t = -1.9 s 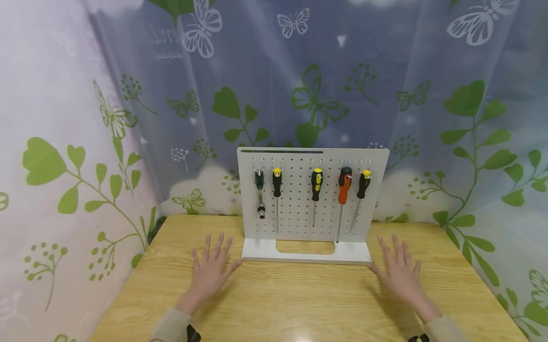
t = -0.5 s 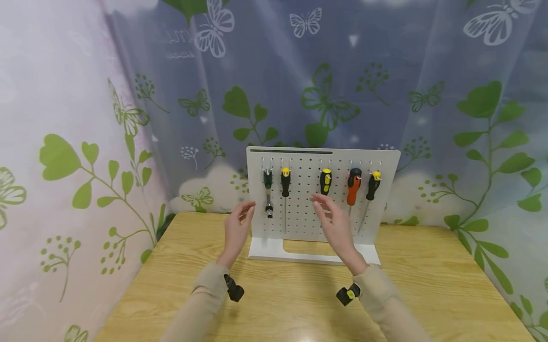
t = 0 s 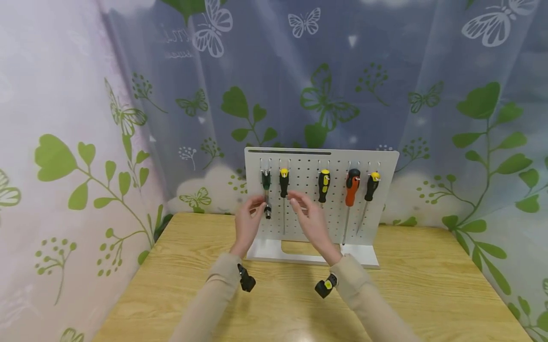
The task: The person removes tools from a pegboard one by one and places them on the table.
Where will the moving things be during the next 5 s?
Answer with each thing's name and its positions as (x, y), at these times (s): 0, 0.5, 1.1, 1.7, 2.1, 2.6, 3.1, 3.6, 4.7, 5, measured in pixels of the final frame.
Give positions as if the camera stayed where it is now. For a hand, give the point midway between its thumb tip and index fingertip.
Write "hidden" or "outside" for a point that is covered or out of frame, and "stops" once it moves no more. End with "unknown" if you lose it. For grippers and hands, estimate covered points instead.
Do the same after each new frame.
green-handled ratchet wrench: (266, 193) (266, 193) (267, 196) (268, 199) (266, 201) (267, 203) (266, 209) (261, 228) (250, 272) (247, 283)
left hand: (266, 199) (268, 200) (268, 202) (268, 205) (266, 206) (267, 208) (266, 215) (263, 232) (250, 276) (248, 286)
right hand: (289, 195) (279, 195) (270, 194) (269, 185) (267, 185) (267, 186) (266, 189) (262, 204) (254, 247) (252, 257)

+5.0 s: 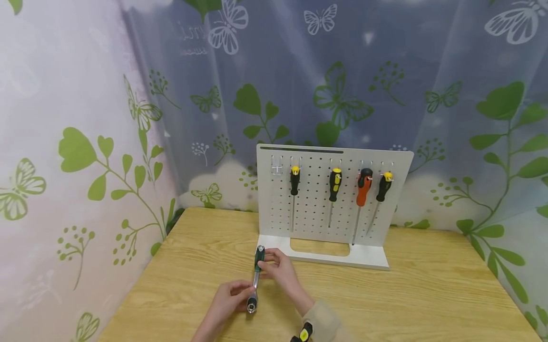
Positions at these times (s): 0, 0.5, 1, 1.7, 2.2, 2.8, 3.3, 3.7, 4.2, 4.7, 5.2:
left hand: (257, 281) (254, 287) (253, 286) (253, 285) (253, 285) (254, 286) (253, 285) (252, 283) (251, 278) (252, 270) (260, 260)
right hand: (261, 253) (259, 258) (259, 259) (258, 260) (259, 259) (259, 260) (259, 261) (261, 259) (267, 253) (278, 247) (288, 243)

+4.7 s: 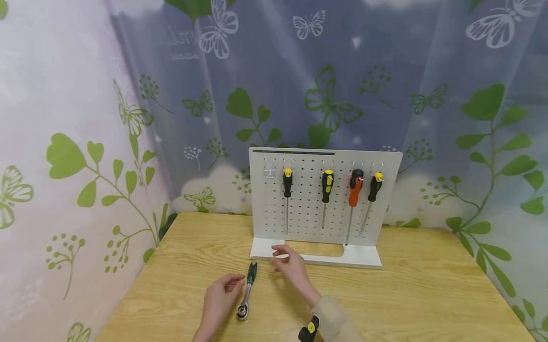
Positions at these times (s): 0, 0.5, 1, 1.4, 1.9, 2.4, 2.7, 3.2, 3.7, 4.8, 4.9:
left hand: (247, 273) (255, 263) (269, 252) (279, 240) (284, 219) (284, 208) (285, 209) (287, 210) (288, 215) (289, 223) (289, 223)
right hand: (272, 250) (283, 245) (291, 236) (295, 226) (298, 204) (297, 187) (295, 184) (293, 184) (290, 184) stops

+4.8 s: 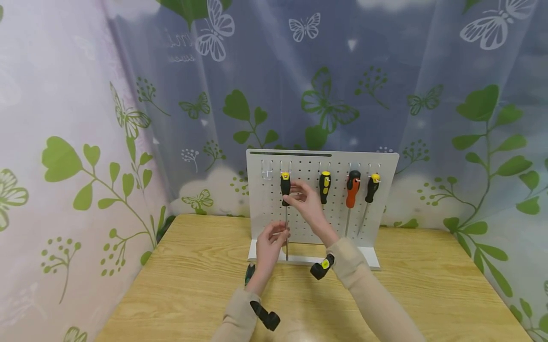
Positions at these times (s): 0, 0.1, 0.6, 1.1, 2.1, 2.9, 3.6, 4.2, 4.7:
long black screwdriver with yellow cap: (286, 207) (286, 207) (286, 209) (285, 214) (282, 239) (279, 257) (274, 270) (273, 281) (271, 290)
left hand: (287, 224) (287, 225) (287, 227) (286, 231) (283, 256) (280, 274) (276, 287) (275, 297) (274, 306)
right hand: (286, 188) (287, 188) (286, 190) (284, 193) (282, 216) (280, 232) (277, 243) (276, 252) (274, 260)

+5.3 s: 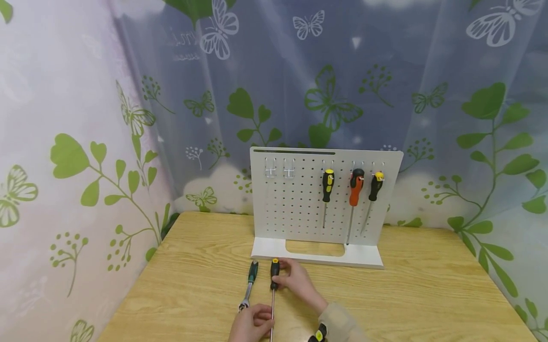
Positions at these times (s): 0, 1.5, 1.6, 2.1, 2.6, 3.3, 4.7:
left hand: (275, 309) (273, 295) (275, 291) (284, 265) (301, 237) (313, 212) (326, 219)
right hand: (276, 265) (281, 258) (283, 255) (302, 236) (326, 209) (332, 188) (328, 186)

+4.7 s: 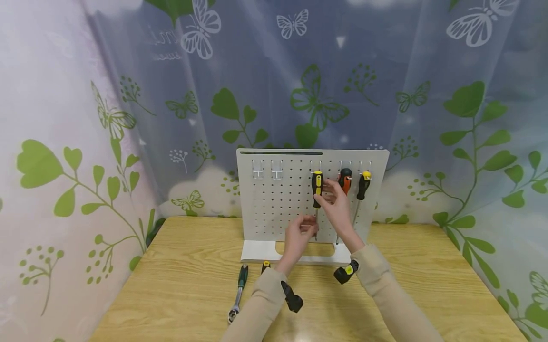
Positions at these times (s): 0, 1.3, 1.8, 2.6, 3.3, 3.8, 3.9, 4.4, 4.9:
thick black and yellow patterned screwdriver: (317, 205) (318, 221) (311, 237) (299, 262) (294, 281) (293, 291) (293, 294) (292, 298) (291, 298)
left hand: (315, 220) (317, 239) (311, 253) (299, 276) (293, 294) (294, 303) (294, 305) (294, 309) (292, 309)
right hand: (316, 187) (316, 199) (308, 212) (298, 235) (294, 251) (291, 262) (292, 263) (290, 268) (290, 269)

